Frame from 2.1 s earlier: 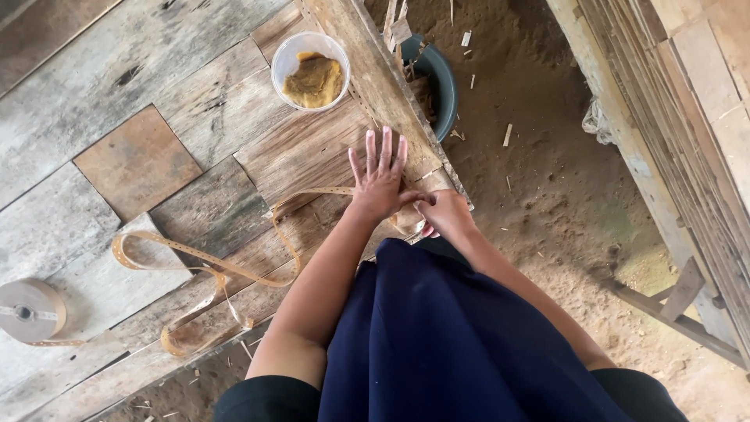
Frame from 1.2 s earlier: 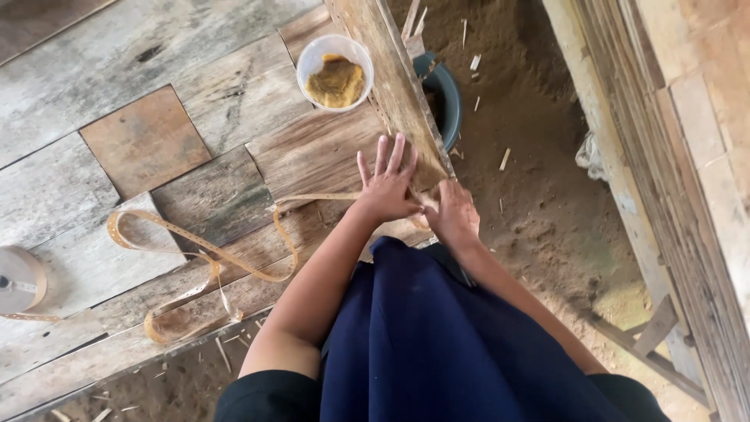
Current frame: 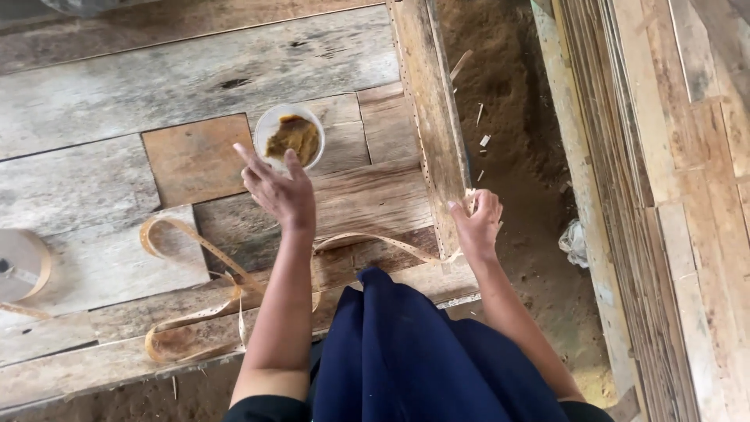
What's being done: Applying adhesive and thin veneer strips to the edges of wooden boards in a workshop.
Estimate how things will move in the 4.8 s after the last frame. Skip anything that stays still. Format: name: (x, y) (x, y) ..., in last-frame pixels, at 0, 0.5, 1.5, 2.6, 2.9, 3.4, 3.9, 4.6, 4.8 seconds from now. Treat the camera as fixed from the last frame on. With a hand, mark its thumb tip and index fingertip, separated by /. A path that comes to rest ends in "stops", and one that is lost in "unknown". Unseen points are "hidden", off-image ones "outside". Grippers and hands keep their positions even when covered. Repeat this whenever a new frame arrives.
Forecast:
long perforated tan tape strip: (223, 258) (237, 268) (245, 263) (253, 277) (263, 271) (244, 276) (225, 265) (232, 254) (230, 252)
left hand: (289, 151)/(239, 143) (413, 180)/(430, 151) (429, 173)/(436, 150) (439, 174)/(434, 149) (433, 173)/(436, 151) (426, 184)/(432, 161) stops
right hand: (450, 205)/(468, 204) (433, 177)/(468, 170) (433, 183)/(469, 159) (451, 270)/(489, 253) (480, 228)/(529, 200) (422, 146)/(459, 128) (405, 125)/(443, 101) (395, 87)/(434, 69) (400, 83)/(433, 62)

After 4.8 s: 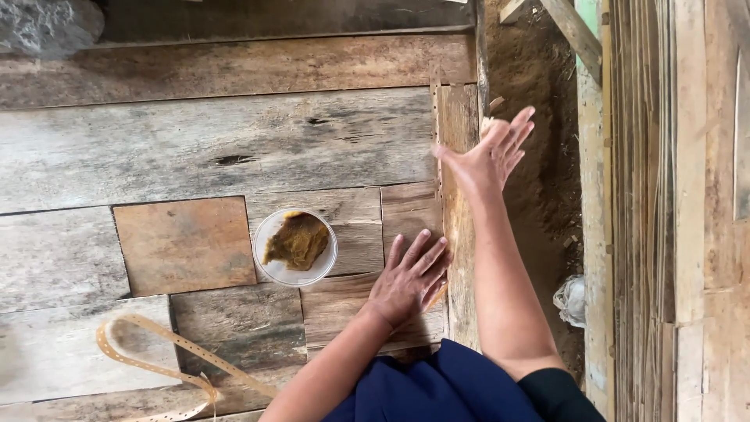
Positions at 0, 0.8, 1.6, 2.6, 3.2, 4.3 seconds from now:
long perforated tan tape strip: (199, 352) (238, 316) (246, 307) (252, 301) (269, 303) outside
left hand: (442, 281)/(451, 256) (442, 275)/(446, 249) (427, 263)/(438, 228) (435, 252)/(437, 221) (435, 253)/(434, 216) outside
right hand: (436, 145)/(484, 133) (430, 96)/(517, 59) (432, 221)/(475, 204) (426, 283)/(468, 270) (433, 348)/(477, 318) outside

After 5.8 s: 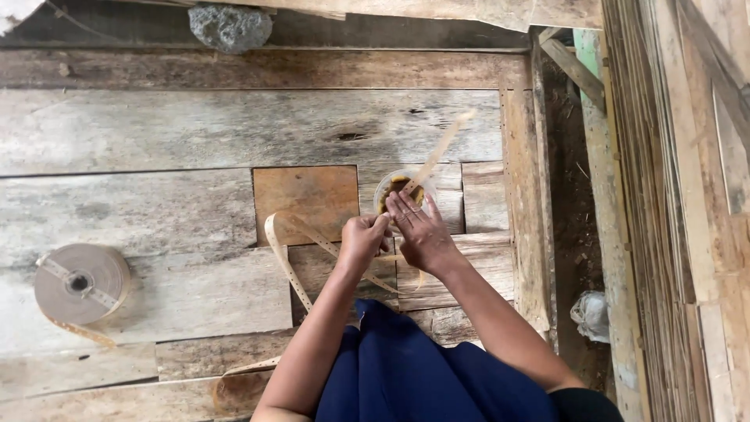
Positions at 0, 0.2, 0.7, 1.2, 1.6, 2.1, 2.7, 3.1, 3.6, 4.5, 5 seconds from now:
long perforated tan tape strip: (322, 243) (322, 240) (328, 262) (383, 260) (383, 248) (395, 255) (448, 257) (390, 249) (358, 247) (349, 246) (349, 247)
left hand: (388, 218)/(392, 235) (384, 214)/(388, 232) (313, 305)/(341, 320) (477, 321)/(486, 294) (473, 219)/(475, 214) (467, 173)/(465, 179) (499, 205)/(498, 211) (488, 183)/(488, 179) (446, 160)/(446, 154) (435, 152)/(431, 149) (436, 149)/(428, 142)
right hand: (410, 239)/(389, 198) (404, 232)/(385, 199) (390, 231)/(370, 195) (507, 213)/(515, 176) (487, 280)/(485, 271) (467, 319)/(465, 313) (445, 304)/(439, 279) (469, 252)/(467, 232) (457, 231)/(447, 235) (453, 228)/(446, 237) (450, 230)/(445, 238)

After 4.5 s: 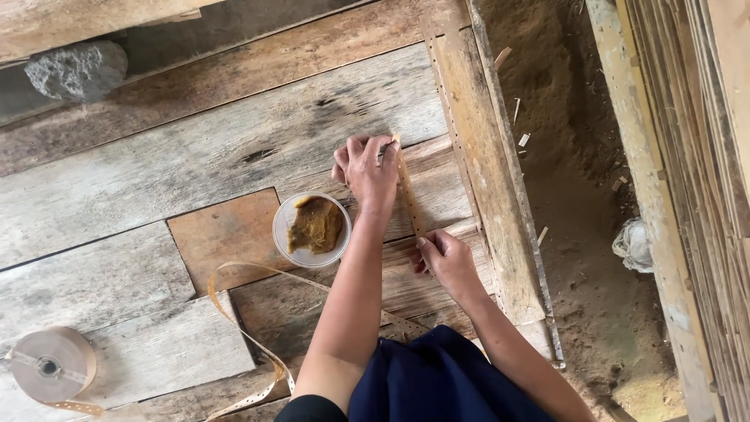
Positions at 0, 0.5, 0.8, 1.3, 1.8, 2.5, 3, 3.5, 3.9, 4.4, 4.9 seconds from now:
left hand: (394, 145)/(389, 143) (393, 143)/(381, 138) (393, 154)/(403, 148) (405, 167)/(402, 141) (408, 172)/(401, 142) (411, 201)/(407, 178) (418, 212)/(407, 179) (420, 217)/(417, 195) (422, 225)/(414, 191) (426, 231)/(413, 189) (426, 242)/(413, 187)
right hand: (419, 242)/(413, 251) (418, 243)/(413, 252) (420, 242)/(416, 253) (418, 241)/(415, 254) (418, 239)/(415, 253) (413, 244)/(413, 257) (411, 245)/(411, 258) (415, 240)/(411, 251) (417, 240)/(418, 258) (425, 252)/(422, 265) (423, 254)/(426, 266)

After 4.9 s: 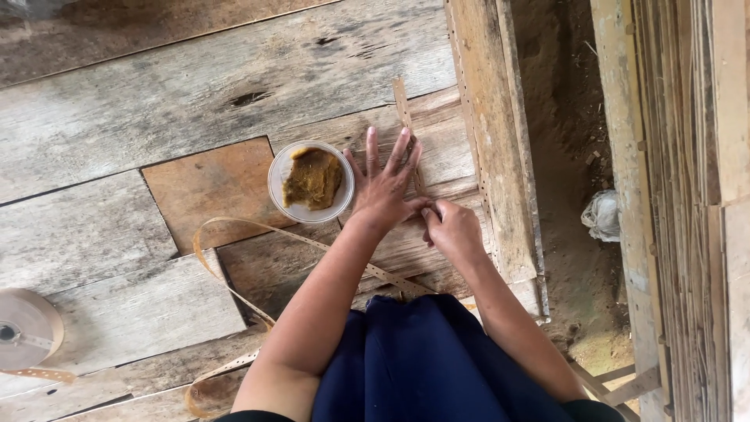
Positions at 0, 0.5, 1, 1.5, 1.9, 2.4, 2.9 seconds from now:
long perforated tan tape strip: (299, 238) (298, 244) (302, 240) (302, 241) (295, 233) (289, 224) (300, 240)
left hand: (427, 202)/(418, 143) (427, 211)/(414, 145) (428, 213)/(413, 148) (433, 206)/(405, 143) (427, 205)/(408, 135) (425, 188)/(413, 133) (427, 175)/(426, 132)
right hand: (422, 215)/(425, 227) (426, 148)/(454, 138) (393, 93)/(448, 74) (398, 113)/(451, 65) (408, 166)/(452, 132) (414, 196)/(452, 167) (462, 198)/(474, 191)

